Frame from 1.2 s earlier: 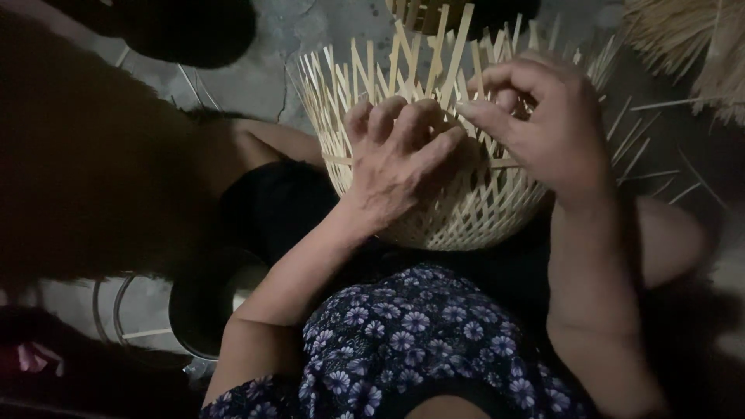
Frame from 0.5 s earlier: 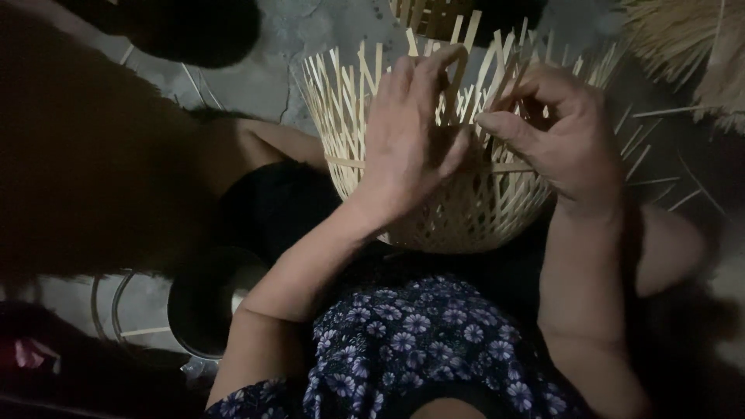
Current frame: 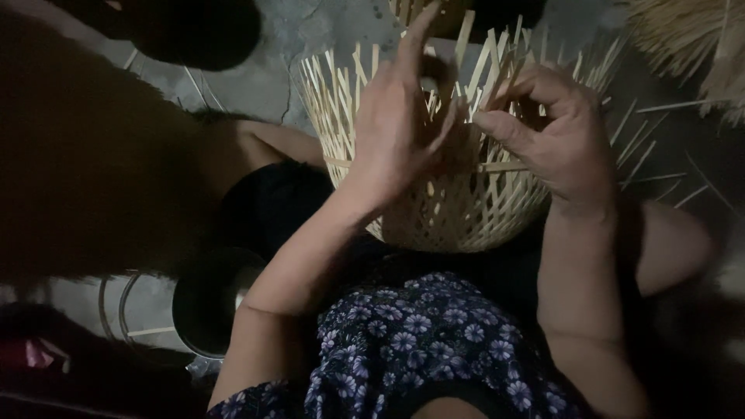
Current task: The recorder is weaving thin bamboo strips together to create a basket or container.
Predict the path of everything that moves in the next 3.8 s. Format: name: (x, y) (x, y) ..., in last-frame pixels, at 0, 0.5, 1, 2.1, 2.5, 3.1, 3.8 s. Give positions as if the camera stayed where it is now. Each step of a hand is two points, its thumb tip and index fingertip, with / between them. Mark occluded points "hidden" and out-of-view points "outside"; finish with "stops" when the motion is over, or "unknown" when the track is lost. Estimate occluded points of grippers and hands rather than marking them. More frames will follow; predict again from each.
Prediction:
unfinished woven bamboo basket: (452, 158) (454, 154) (455, 157) (463, 152) stops
left hand: (459, 101)/(433, 28) (448, 131)/(454, 73) (459, 116)/(464, 92) (428, 109)/(464, 74) (447, 123)/(489, 81) (459, 107)/(473, 38) (472, 99)/(499, 54)
right hand: (479, 123)/(491, 113) (479, 121)/(490, 110) (500, 115)/(506, 108) (506, 127)/(520, 110) (521, 105)/(525, 88) (521, 126)/(527, 123) (532, 127)/(547, 109)

